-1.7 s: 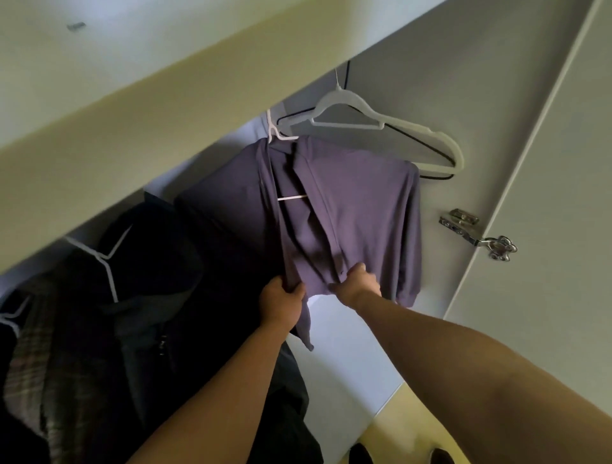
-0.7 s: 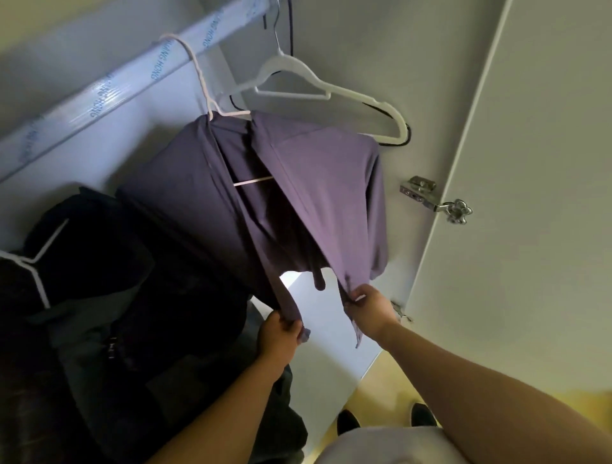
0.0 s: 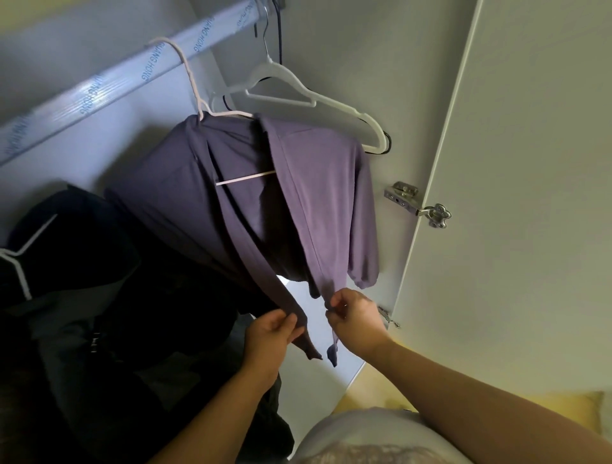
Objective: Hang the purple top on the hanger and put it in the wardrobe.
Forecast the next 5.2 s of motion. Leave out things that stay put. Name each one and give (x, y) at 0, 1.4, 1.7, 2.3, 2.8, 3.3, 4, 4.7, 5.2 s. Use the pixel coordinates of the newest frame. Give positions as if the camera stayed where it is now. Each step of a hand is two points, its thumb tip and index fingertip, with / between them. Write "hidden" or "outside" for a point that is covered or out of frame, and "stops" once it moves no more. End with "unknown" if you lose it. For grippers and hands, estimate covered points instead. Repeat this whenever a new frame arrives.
purple button-up cardigan: (263, 210) (267, 232) stops
left hand: (293, 317)/(299, 316) (284, 301)/(283, 294) (282, 300)/(285, 299) (275, 290)/(281, 286) (277, 284)/(283, 283) (281, 283)/(287, 282) (281, 296)/(285, 290) (296, 291)/(294, 286) (284, 288)/(287, 283)
right hand: (333, 310)/(331, 307) (300, 310)/(300, 299) (303, 309)/(301, 299) (317, 304)/(314, 293) (317, 301)/(308, 292) (300, 294)/(306, 281) (297, 285)/(304, 284) (298, 283)/(297, 285) (299, 287)/(293, 284)

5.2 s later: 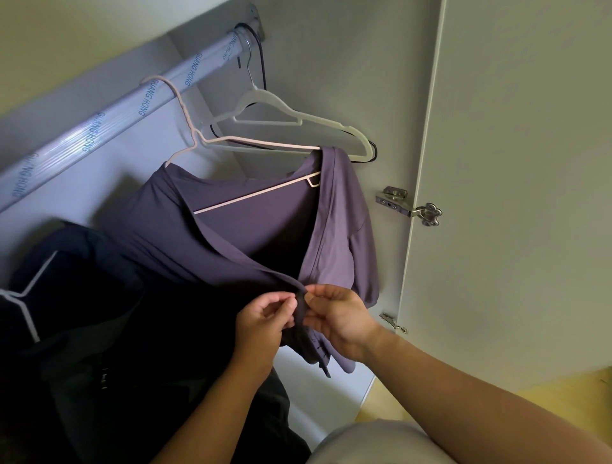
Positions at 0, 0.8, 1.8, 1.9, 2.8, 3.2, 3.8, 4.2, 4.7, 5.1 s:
left hand: (291, 301)/(293, 296) (281, 306)/(282, 303) (281, 300)/(278, 301) (280, 300)/(279, 299) (283, 302)/(285, 298) (286, 304)/(289, 299) (287, 307)/(289, 302) (286, 306)/(295, 300) (289, 310)/(293, 307) (292, 307)/(291, 313)
right hand: (305, 299)/(299, 297) (303, 304)/(294, 298) (295, 310)/(292, 302) (298, 308)/(294, 301) (304, 300)/(303, 297) (304, 299)/(305, 301) (295, 307)/(297, 303) (303, 299)/(300, 302) (311, 304)/(316, 305) (301, 309)/(308, 308)

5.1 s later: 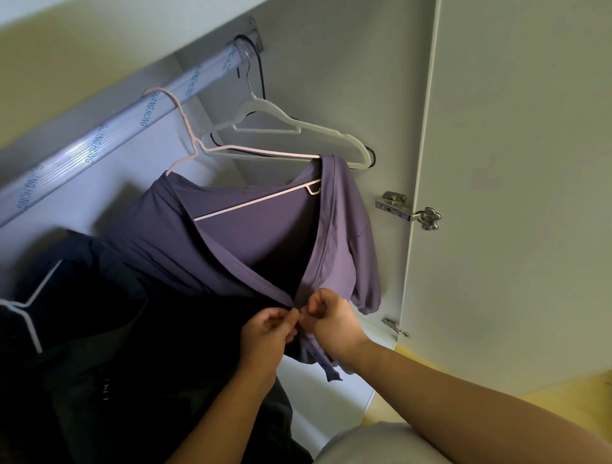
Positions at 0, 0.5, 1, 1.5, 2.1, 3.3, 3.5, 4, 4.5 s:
purple button-up cardigan: (266, 252) (268, 254) (272, 247) (263, 249) (275, 270) (264, 257) (267, 254) (270, 247) (268, 240)
left hand: (294, 313)/(293, 319) (288, 324)/(289, 324) (180, 180)/(150, 179) (164, 181)/(158, 182) (161, 218)/(144, 233) (220, 246)/(206, 232) (252, 281)/(248, 272) (282, 312)/(281, 312) (291, 300)/(290, 304)
right hand: (303, 315)/(310, 314) (331, 265)/(331, 261) (312, 166)/(322, 156) (302, 166)/(298, 175) (266, 148)/(276, 152) (305, 183)/(307, 164) (329, 218)/(330, 201) (332, 294)/(321, 291) (333, 310)/(324, 305)

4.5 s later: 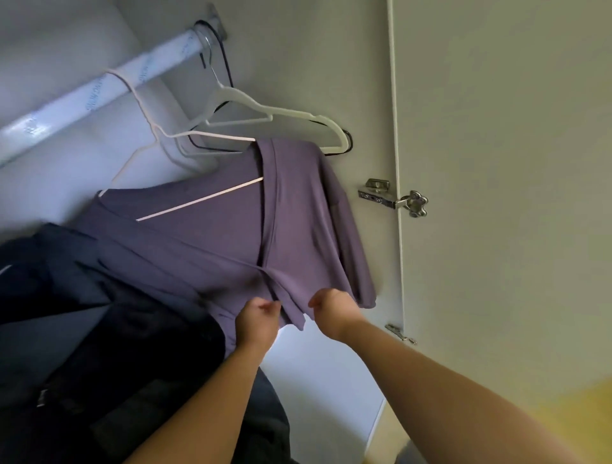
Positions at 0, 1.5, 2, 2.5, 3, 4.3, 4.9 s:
purple button-up cardigan: (249, 239) (256, 250) (255, 248) (261, 254) (261, 252) (264, 259) (263, 259)
left hand: (276, 302)/(275, 307) (254, 287)/(252, 283) (250, 289)/(253, 288) (260, 291)/(264, 293) (261, 289)/(261, 283) (279, 294)/(279, 297) (273, 293)/(274, 301)
right hand: (320, 311)/(312, 306) (266, 293)/(269, 289) (268, 288)/(266, 284) (282, 290)/(276, 288) (269, 288)/(268, 282) (287, 297)/(280, 295) (277, 289)/(278, 296)

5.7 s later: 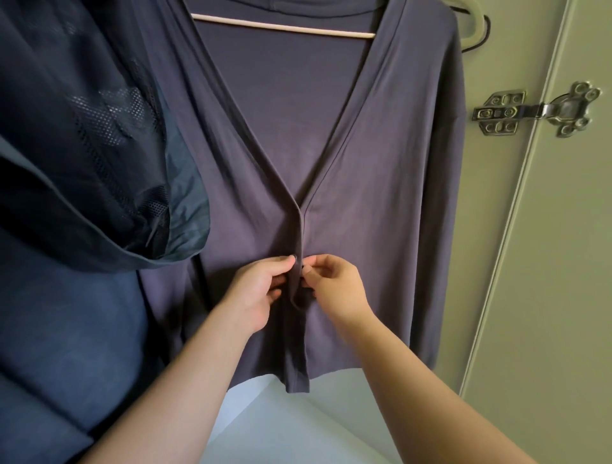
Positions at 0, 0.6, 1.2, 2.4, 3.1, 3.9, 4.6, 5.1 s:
left hand: (293, 259)/(296, 259) (284, 286)/(290, 282) (280, 299)/(286, 291) (284, 299)/(289, 297) (284, 299)/(284, 292) (281, 290)/(287, 291) (277, 328)/(277, 321) (277, 330)/(284, 325)
right hand: (308, 271)/(301, 268) (291, 294)/(299, 289) (302, 291)/(297, 287) (297, 290)/(299, 295) (301, 293)/(298, 295) (299, 307)/(293, 303) (296, 322)/(295, 321) (298, 329)/(286, 322)

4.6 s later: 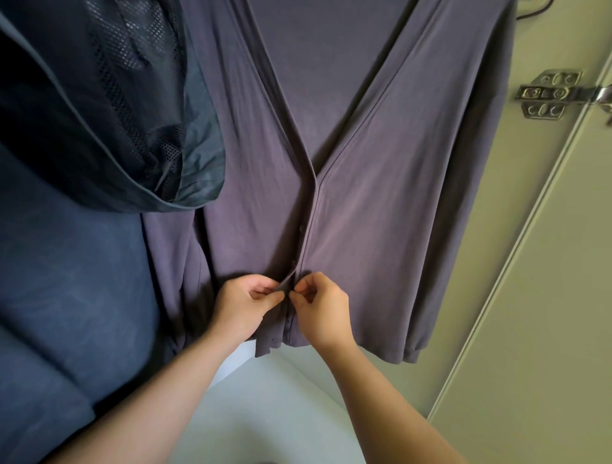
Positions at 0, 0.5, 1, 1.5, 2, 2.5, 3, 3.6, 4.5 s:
left hand: (280, 295)/(280, 288) (279, 297)/(286, 292) (267, 287)/(273, 289) (276, 289)/(272, 292) (283, 293)/(288, 298) (285, 299)/(290, 298) (289, 301)/(291, 302) (285, 292)/(285, 296) (272, 326)/(277, 325)
right hand: (299, 291)/(298, 290) (300, 298)/(290, 289) (290, 301)/(289, 280) (305, 291)/(302, 294) (300, 295)/(295, 295) (300, 296)/(291, 306) (300, 295)/(308, 312) (302, 316)/(298, 305) (305, 335)/(293, 321)

